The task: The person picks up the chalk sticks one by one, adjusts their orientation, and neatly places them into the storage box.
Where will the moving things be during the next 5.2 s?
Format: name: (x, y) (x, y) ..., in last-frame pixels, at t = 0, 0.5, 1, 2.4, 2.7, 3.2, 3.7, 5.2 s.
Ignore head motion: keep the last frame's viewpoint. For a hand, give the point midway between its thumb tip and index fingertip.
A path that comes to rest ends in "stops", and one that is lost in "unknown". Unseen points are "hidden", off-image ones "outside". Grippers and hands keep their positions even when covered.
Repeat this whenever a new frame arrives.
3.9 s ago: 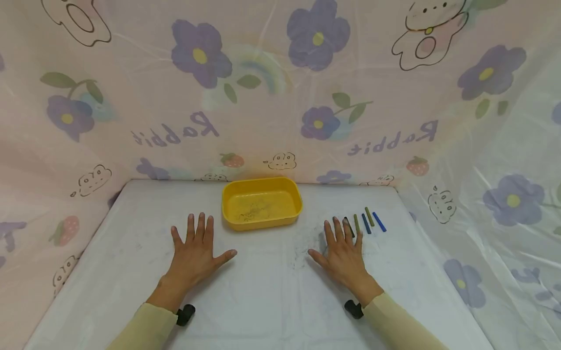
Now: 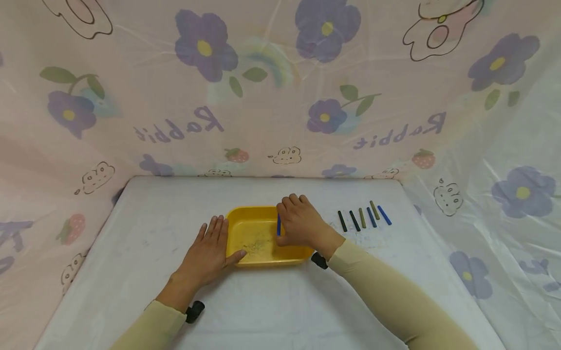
bright blue chalk stick: (279, 225) (262, 238) (256, 240) stops
right hand: (284, 227) (264, 241) (259, 243) (258, 245) (258, 245) (258, 245) (294, 220) (345, 223)

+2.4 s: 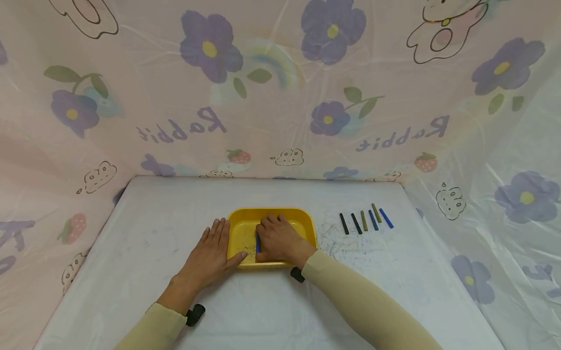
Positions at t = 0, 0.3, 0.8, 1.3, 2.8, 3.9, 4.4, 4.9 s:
dark green chalk stick: (344, 224) (344, 224) (344, 224) (344, 224) (344, 222) (321, 213) (293, 222) (269, 237)
right hand: (260, 246) (260, 246) (259, 247) (296, 222) (346, 225) (325, 216) (296, 224) (272, 241)

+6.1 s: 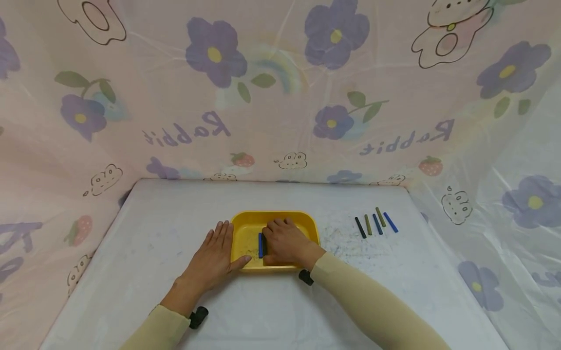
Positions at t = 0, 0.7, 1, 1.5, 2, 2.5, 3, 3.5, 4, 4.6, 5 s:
black chalk stick: (360, 227) (360, 227) (360, 227) (360, 227) (360, 227) (361, 226) (361, 224) (348, 217) (323, 211) (290, 230) (283, 235)
right hand: (266, 248) (268, 246) (310, 223) (369, 227) (366, 229) (363, 229) (364, 227) (352, 220) (325, 215) (293, 232) (286, 239)

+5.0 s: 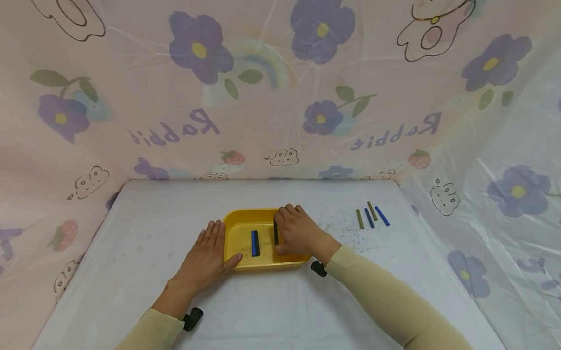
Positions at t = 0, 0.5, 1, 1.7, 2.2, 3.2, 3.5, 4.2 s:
black chalk stick: (275, 232) (271, 236) (267, 240) (261, 242) stops
right hand: (278, 236) (274, 241) (269, 245) (262, 245) stops

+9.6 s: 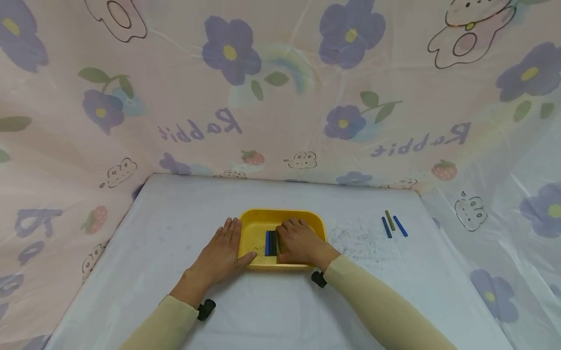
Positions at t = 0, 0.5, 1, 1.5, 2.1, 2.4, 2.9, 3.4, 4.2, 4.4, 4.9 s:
dark blue chalk stick: (387, 227) (387, 227) (387, 227) (387, 227) (387, 227) (387, 227) (387, 225) (379, 222) (355, 218) (347, 217) (308, 225)
right hand: (278, 247) (279, 246) (287, 241) (336, 215) (396, 226) (394, 227) (391, 228) (383, 225) (358, 222) (350, 221) (312, 229)

